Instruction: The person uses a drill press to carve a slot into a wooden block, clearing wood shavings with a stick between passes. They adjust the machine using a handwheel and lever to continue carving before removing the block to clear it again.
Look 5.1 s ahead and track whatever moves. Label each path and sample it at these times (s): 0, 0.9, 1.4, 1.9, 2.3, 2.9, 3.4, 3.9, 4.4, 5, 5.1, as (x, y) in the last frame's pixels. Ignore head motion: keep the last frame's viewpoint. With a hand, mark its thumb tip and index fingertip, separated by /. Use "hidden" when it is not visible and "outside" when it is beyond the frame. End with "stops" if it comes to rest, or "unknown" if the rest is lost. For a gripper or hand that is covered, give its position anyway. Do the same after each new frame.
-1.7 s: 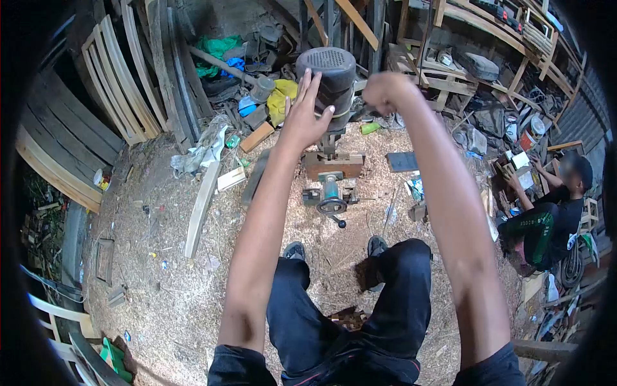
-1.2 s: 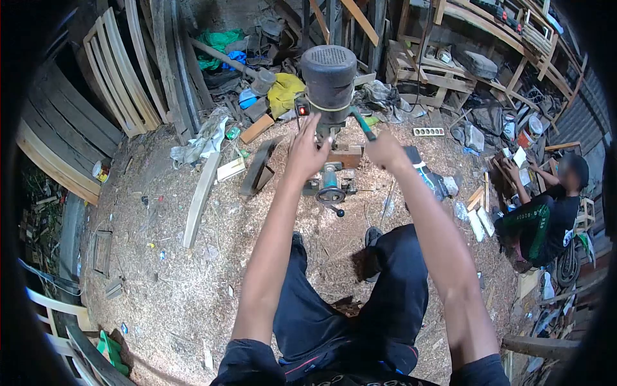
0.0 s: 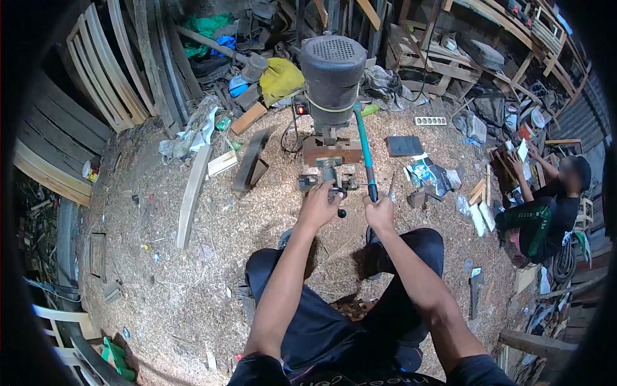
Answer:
teal drill press feed lever with black grip: (366, 154) (375, 103) (373, 51) (368, 43) stops
left hand: (340, 195)/(332, 180) (317, 171)/(315, 162) (305, 155)/(300, 143) (315, 150)/(311, 140) (318, 152)/(314, 142) (326, 180)/(323, 176) (322, 187)/(322, 184) (325, 202)/(318, 185) (324, 209)/(318, 185) (324, 208)/(319, 189) (325, 205)/(319, 190)
right hand: (367, 197)/(372, 209) (387, 94)/(390, 106) outside outside outside/(386, 0) (341, 182)/(345, 175) (337, 211)/(350, 188) (344, 208)/(349, 191) (341, 211)/(346, 212) (350, 212)/(353, 212) (353, 209)/(355, 207)

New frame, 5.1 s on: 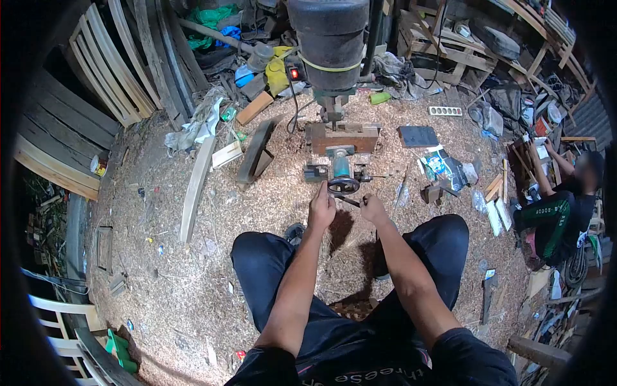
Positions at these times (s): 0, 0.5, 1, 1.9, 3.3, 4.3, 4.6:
teal drill press feed lever with black grip: (374, 27) (374, 27) (374, 20) (386, 97) (377, 130) (374, 19) (375, 16)
left hand: (329, 198)/(324, 182) (337, 39)/(325, 15) outside (334, 67)/(326, 25) (352, 196)/(351, 176) (316, 164)/(310, 152) (323, 161)/(318, 148)
right hand: (361, 202)/(364, 201) (390, 31)/(399, 17) outside (378, 110)/(392, 107) (379, 175)/(384, 177) outside outside

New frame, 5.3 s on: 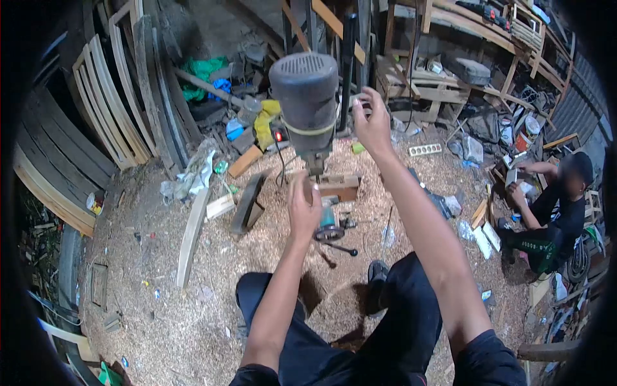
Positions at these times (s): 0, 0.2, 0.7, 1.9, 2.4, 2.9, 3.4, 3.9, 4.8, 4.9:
teal drill press feed lever with black grip: (347, 75) (346, 72) (343, 74) (344, 88) (344, 88) (344, 88) (344, 88) (344, 88) (354, 87) (357, 110)
left hand: (315, 188)/(305, 171) (306, 101)/(281, 80) (297, 104)/(276, 82) (325, 247)/(315, 228) (329, 251)/(314, 231) (329, 250)/(315, 231) (327, 251)/(317, 230) (320, 240)/(313, 226) (324, 87)/(300, 64) (324, 93)/(300, 69)
right hand: (357, 102)/(366, 88) (351, 47)/(366, 33) (348, 51)/(351, 47) (357, 254)/(360, 255) (345, 272)/(363, 251) (345, 271)/(362, 251) (353, 252)/(362, 252) (357, 241)/(366, 238) (368, 32)/(349, 53) (375, 67)/(357, 87)

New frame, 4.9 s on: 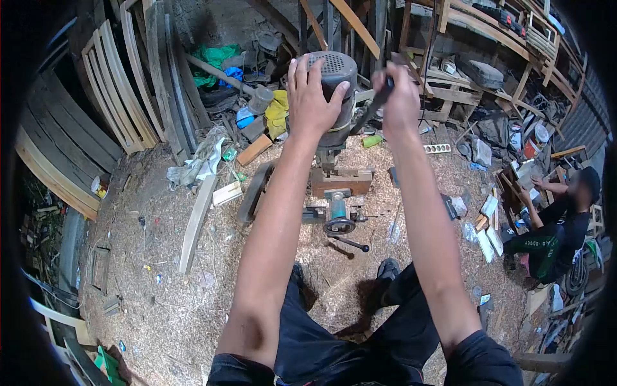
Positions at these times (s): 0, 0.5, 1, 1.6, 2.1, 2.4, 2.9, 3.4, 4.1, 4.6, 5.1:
teal drill press feed lever with black grip: (374, 104) (367, 139) (367, 151) (366, 156) (366, 161) (367, 169) (365, 155) (363, 75) (367, 66) (358, 53) (358, 79)
left hand: (344, 85)/(321, 60) (328, 132)/(311, 96) (322, 225)/(317, 209) (333, 230)/(330, 214) (335, 225)/(333, 212) (349, 227)/(346, 215) (335, 221)/(335, 207) (317, 217)/(316, 208) (312, 173)/(309, 161) (292, 45)/(286, 38) (293, 156)/(289, 150)
right hand: (396, 64)/(378, 82) (361, 152)/(378, 144) (376, 163)/(383, 163) (376, 174)/(377, 166) (373, 194)/(379, 195) (374, 206)/(375, 207) (373, 183)/(378, 170) (367, 8)/(364, 43) (352, 21)/(362, 22) (351, 20)/(359, 25) (381, 103)/(387, 100)

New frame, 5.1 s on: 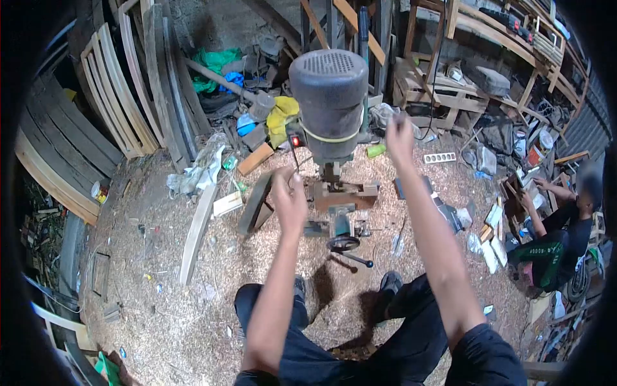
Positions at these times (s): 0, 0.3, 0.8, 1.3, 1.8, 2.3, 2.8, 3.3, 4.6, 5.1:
teal drill press feed lever with black grip: (363, 58) (363, 58) (363, 58) (363, 58) (363, 58) (363, 58) (363, 58) (368, 53) (377, 85) (377, 87)
left hand: (297, 177)/(291, 170) (338, 257)/(329, 237) (340, 264)/(329, 240) (342, 265)/(330, 240) (339, 265)/(329, 242) (320, 238)/(315, 223) (308, 82)/(300, 66) (342, 74)/(331, 56) (332, 74)/(328, 63) (332, 77)/(331, 67)
right hand: (390, 117)/(396, 114) (361, 276)/(367, 262) (353, 286)/(368, 265) (353, 287)/(367, 264) (356, 287)/(363, 265) (377, 234)/(378, 228) (396, 61)/(388, 66) (348, 11)/(375, 23) (385, 18)/(381, 30) (388, 24)/(382, 33)

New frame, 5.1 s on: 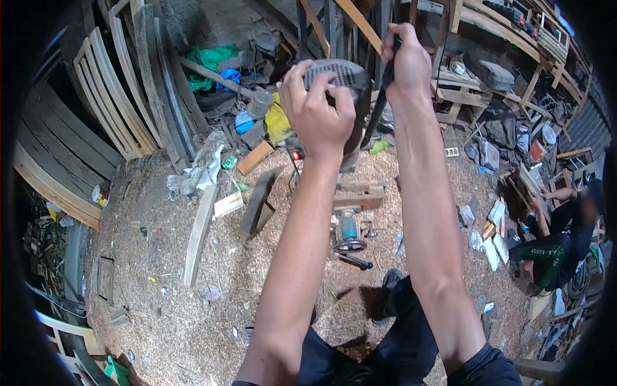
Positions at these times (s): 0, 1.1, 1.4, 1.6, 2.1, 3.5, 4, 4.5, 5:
teal drill press feed lever with black grip: (381, 95) (391, 128) (390, 140) (388, 151) (387, 150) (393, 145) (375, 89) (368, 74) (365, 50)
left hand: (332, 87)/(330, 75) (330, 94)/(330, 77) (332, 96)/(332, 80) (331, 96)/(329, 83) (313, 179)/(294, 156) (305, 226)/(300, 213) (288, 117)/(274, 107) (320, 56)/(310, 40) (311, 56)/(304, 46)
right hand: (395, 26)/(388, 37) (420, 89)/(404, 97) (422, 116)/(407, 131) (423, 147)/(407, 160) (418, 139)/(401, 146) (402, 102)/(396, 129) (381, 2)/(374, 23) (366, 16)/(370, 20) (356, 25)/(363, 26)

